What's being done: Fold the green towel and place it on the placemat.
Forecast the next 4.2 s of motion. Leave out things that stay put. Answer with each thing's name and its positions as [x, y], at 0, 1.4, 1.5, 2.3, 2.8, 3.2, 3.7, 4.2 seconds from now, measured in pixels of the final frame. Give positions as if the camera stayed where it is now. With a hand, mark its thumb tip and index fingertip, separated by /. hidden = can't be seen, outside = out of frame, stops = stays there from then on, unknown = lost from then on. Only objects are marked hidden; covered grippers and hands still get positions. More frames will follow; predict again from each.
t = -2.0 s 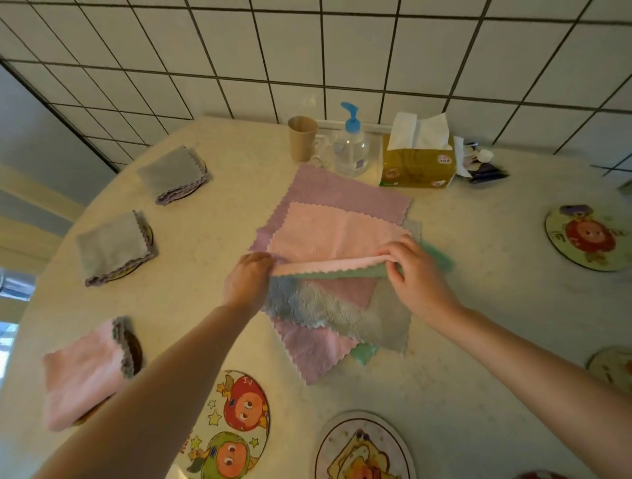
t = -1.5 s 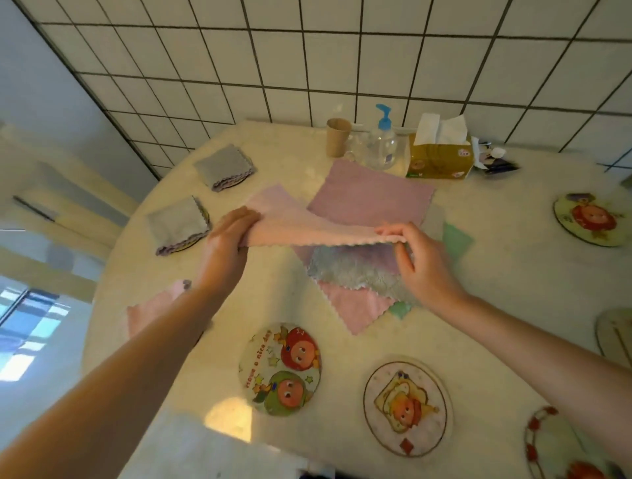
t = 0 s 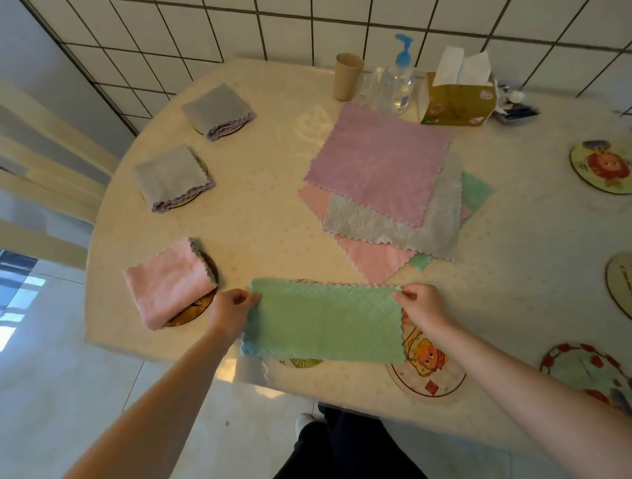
green and pink towel: [326, 321] [325, 318] [325, 318] [323, 314] [314, 357] [317, 384] [301, 351] [300, 352]
left hand: [258, 292]/[256, 307] [263, 389]/[266, 349] [261, 383]/[264, 346] [342, 387]/[344, 353] [336, 413]/[350, 385] [308, 435]/[328, 407] [268, 362]/[276, 367] [278, 377]/[261, 386]
right hand: [394, 294]/[395, 302] [408, 384]/[375, 359] [412, 386]/[376, 356] [403, 361]/[382, 350] [352, 413]/[342, 407] [385, 397]/[335, 390] [326, 344]/[324, 349] [324, 340]/[329, 339]

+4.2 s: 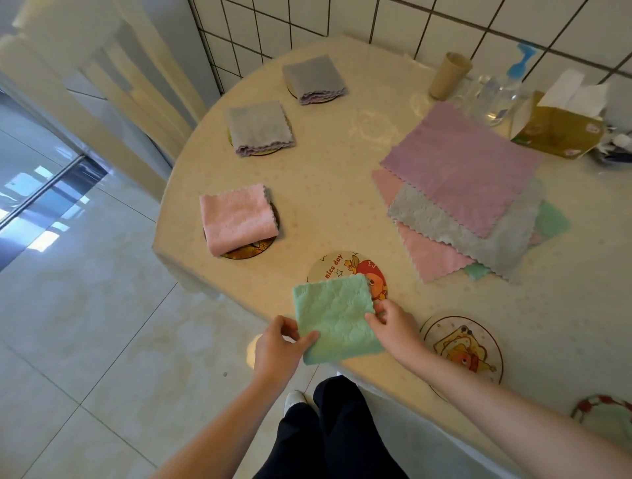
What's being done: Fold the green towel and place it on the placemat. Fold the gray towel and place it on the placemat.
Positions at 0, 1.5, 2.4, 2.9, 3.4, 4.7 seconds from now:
green and pink towel: [338, 318] [341, 285] stops
gray and purple towel: [462, 167] [462, 167] [469, 149] [490, 130] [518, 254] [482, 327]
left hand: [316, 331]/[298, 334] [328, 272]/[327, 262] [436, 189]/[441, 174] [415, 128]/[432, 120] [435, 275]/[444, 261] [419, 288]/[417, 300]
right hand: [366, 312]/[370, 314] [418, 263]/[417, 259] [492, 206]/[487, 197] [554, 166]/[545, 160] [628, 306]/[602, 297] [546, 306]/[548, 307]

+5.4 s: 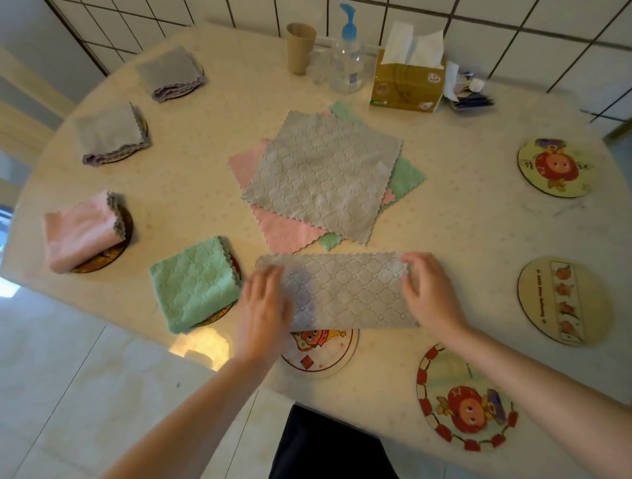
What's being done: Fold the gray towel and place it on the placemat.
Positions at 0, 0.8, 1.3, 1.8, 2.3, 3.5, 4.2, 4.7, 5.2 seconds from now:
gray and purple towel: [338, 290] [336, 297] [336, 297] [355, 355] [344, 390] [322, 344] [325, 343] [314, 333] [312, 330]
left hand: [286, 297]/[283, 266] [292, 363]/[287, 320] [297, 356]/[288, 319] [372, 409]/[375, 377] [325, 428]/[342, 401] [288, 354]/[278, 356] [296, 339]/[289, 346] [282, 335]/[262, 330] [276, 251]/[282, 231]
right hand: [403, 273]/[402, 257] [418, 353]/[384, 325] [413, 342]/[392, 326] [403, 431]/[392, 424] [415, 392]/[365, 390] [349, 321]/[362, 314] [343, 329]/[362, 330] [335, 314]/[350, 312] [349, 234]/[355, 227]

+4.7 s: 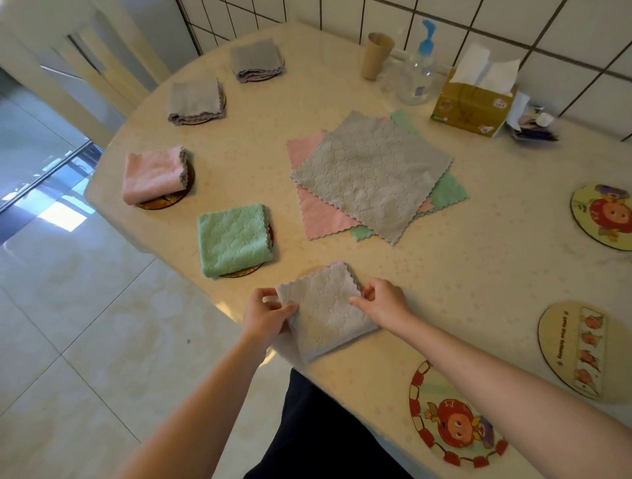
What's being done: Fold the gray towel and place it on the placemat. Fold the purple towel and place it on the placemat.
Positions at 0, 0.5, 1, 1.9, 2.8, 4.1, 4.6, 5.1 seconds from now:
purple and gray towel: [373, 174] [373, 174] [373, 165] [413, 137] [479, 345] [457, 320] [471, 312] [465, 309]
left hand: [297, 303]/[280, 295] [309, 229]/[319, 213] [343, 220]/[352, 201] [356, 136]/[368, 123] [437, 402]/[437, 398] [406, 282]/[395, 274] [427, 294]/[426, 266] [442, 365]/[441, 328]
right hand: [349, 298]/[364, 301] [381, 230]/[387, 226] [379, 217]/[382, 211] [516, 141]/[501, 138] [588, 418]/[571, 405] [529, 290]/[534, 287] [549, 294]/[545, 280] [561, 404]/[522, 354]

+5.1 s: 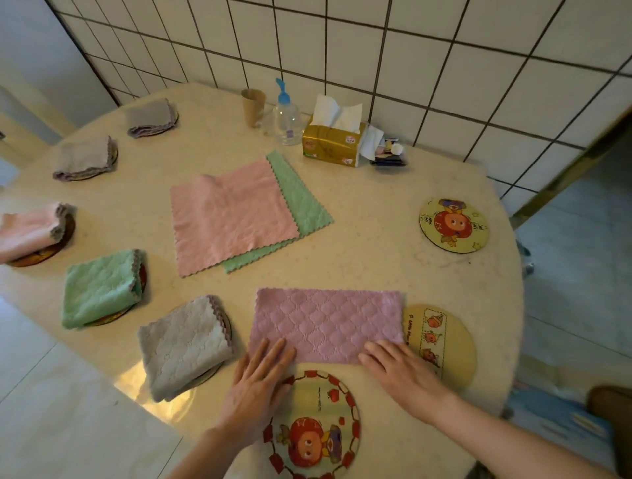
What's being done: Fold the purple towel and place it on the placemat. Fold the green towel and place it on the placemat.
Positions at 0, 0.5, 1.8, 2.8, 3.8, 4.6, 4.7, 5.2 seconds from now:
purple and gray towel: [329, 325] [331, 322] [332, 385] [330, 372] [320, 413] stops
green and pink towel: [232, 214] [232, 214] [232, 214] [232, 214] [232, 214] [232, 214] [232, 214] [221, 203]
left hand: [290, 383]/[292, 346] [307, 376]/[296, 341] [312, 423]/[305, 441] [299, 375]/[297, 337] [285, 402]/[279, 397] [238, 346]/[244, 330] [229, 311]/[235, 297] [228, 261]/[227, 251]
right hand: [406, 404]/[371, 360] [397, 359]/[372, 349] [370, 452]/[356, 431] [351, 354]/[356, 337] [333, 387]/[347, 395] [334, 312]/[330, 308] [319, 284]/[316, 279] [260, 241]/[264, 233]

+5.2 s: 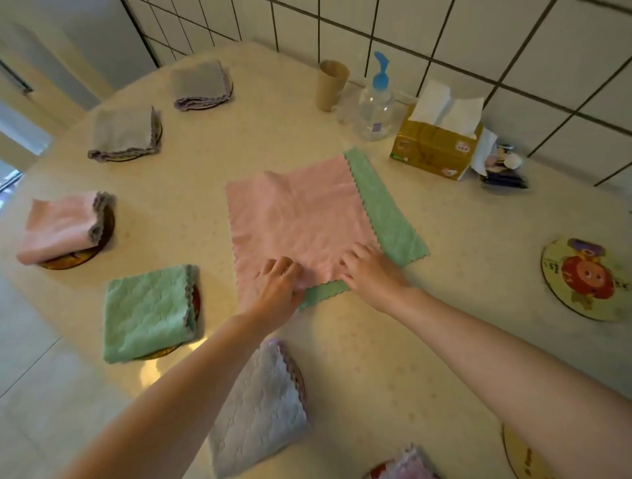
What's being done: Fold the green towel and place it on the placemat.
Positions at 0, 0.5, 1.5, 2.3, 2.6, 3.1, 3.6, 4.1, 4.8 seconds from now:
green and pink towel: [298, 222] [293, 215] [440, 244] [483, 371] [459, 341] [446, 331] [453, 330] [454, 335] [456, 339]
left hand: [301, 296]/[297, 280] [297, 274]/[295, 261] [366, 275]/[374, 252] [385, 401]/[402, 407] [374, 323]/[378, 326] [368, 307]/[364, 313] [367, 314]/[354, 299] [441, 417]/[423, 368] [454, 410]/[450, 363]
right hand: [341, 275]/[344, 263] [346, 257]/[329, 244] [563, 261]/[551, 247] [586, 401]/[579, 393] [544, 307]/[537, 301] [511, 286]/[517, 289] [528, 285]/[532, 280] [528, 403]/[504, 368] [539, 378]/[521, 368]

